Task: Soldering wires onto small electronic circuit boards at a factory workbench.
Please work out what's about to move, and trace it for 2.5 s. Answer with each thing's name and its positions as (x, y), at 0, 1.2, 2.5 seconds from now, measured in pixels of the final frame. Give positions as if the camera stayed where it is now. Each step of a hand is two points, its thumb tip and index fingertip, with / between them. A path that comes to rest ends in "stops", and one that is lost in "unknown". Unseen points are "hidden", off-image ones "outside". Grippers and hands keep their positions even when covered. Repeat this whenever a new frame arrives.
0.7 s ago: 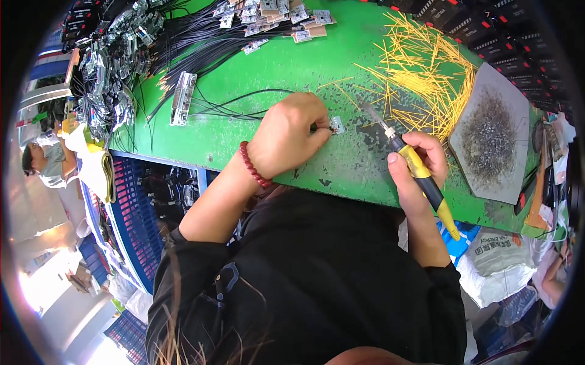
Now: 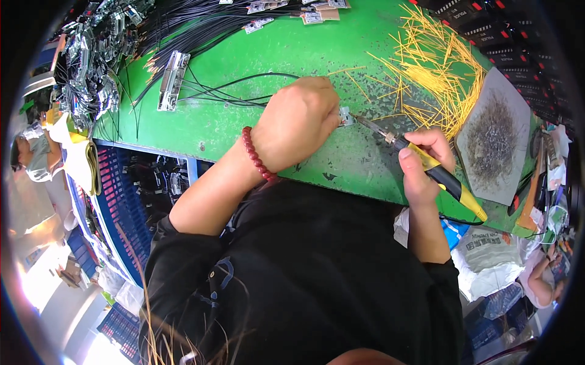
yellow and black soldering iron: (427, 164) (431, 145) (441, 149)
right hand: (400, 146)/(410, 137) (409, 133)/(412, 126) (421, 137)/(424, 127)

